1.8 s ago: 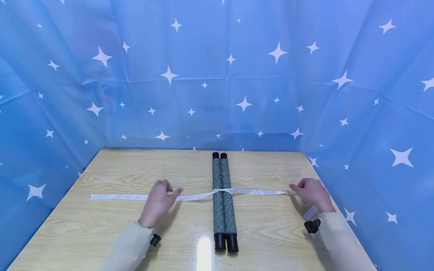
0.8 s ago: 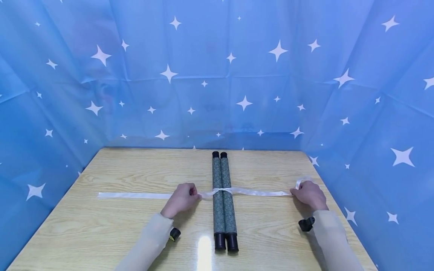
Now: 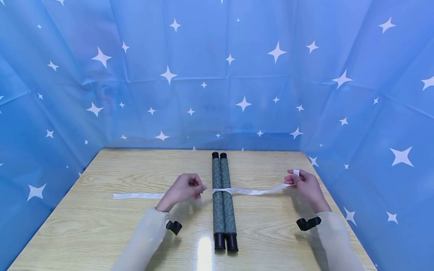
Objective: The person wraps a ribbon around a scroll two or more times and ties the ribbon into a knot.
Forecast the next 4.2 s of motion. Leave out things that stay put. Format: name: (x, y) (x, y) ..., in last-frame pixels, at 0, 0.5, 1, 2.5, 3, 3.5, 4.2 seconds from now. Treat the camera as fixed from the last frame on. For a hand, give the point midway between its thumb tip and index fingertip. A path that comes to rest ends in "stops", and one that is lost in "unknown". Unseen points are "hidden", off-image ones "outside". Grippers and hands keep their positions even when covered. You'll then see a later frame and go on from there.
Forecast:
left hand: (209, 189) (214, 185) (217, 183) (223, 182) (223, 180) (226, 179) (220, 170)
right hand: (296, 172) (288, 164) (271, 165) (224, 154) (231, 169) (223, 181) (222, 184)

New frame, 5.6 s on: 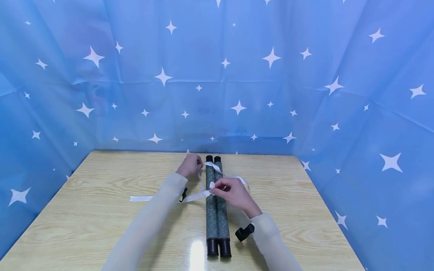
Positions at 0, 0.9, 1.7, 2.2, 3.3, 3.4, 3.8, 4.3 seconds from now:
left hand: (208, 166) (191, 161) (201, 195) (226, 208) (220, 181) (219, 181) (217, 179) (213, 176)
right hand: (216, 191) (217, 190) (216, 188) (221, 185) (216, 186) (216, 186) (216, 184) (229, 197)

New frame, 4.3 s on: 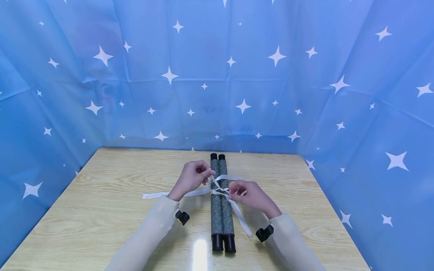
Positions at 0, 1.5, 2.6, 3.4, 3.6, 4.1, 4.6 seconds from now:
white satin ribbon: (220, 191) (220, 189) (219, 190) (224, 194) (226, 194) (227, 192) (228, 188)
left hand: (218, 173) (211, 173) (204, 172) (229, 195) (229, 199) (229, 197) (230, 190)
right hand: (233, 194) (278, 202) (288, 204) (245, 185) (238, 181) (234, 182) (234, 180)

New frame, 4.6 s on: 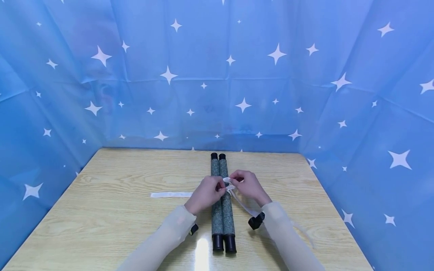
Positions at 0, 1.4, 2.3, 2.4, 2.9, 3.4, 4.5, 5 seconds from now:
left hand: (230, 190) (223, 182) (209, 182) (207, 180) (198, 174) (193, 179) (190, 186) (194, 181)
right hand: (235, 180) (231, 186) (236, 185) (238, 184) (253, 178) (269, 181) (278, 190) (276, 186)

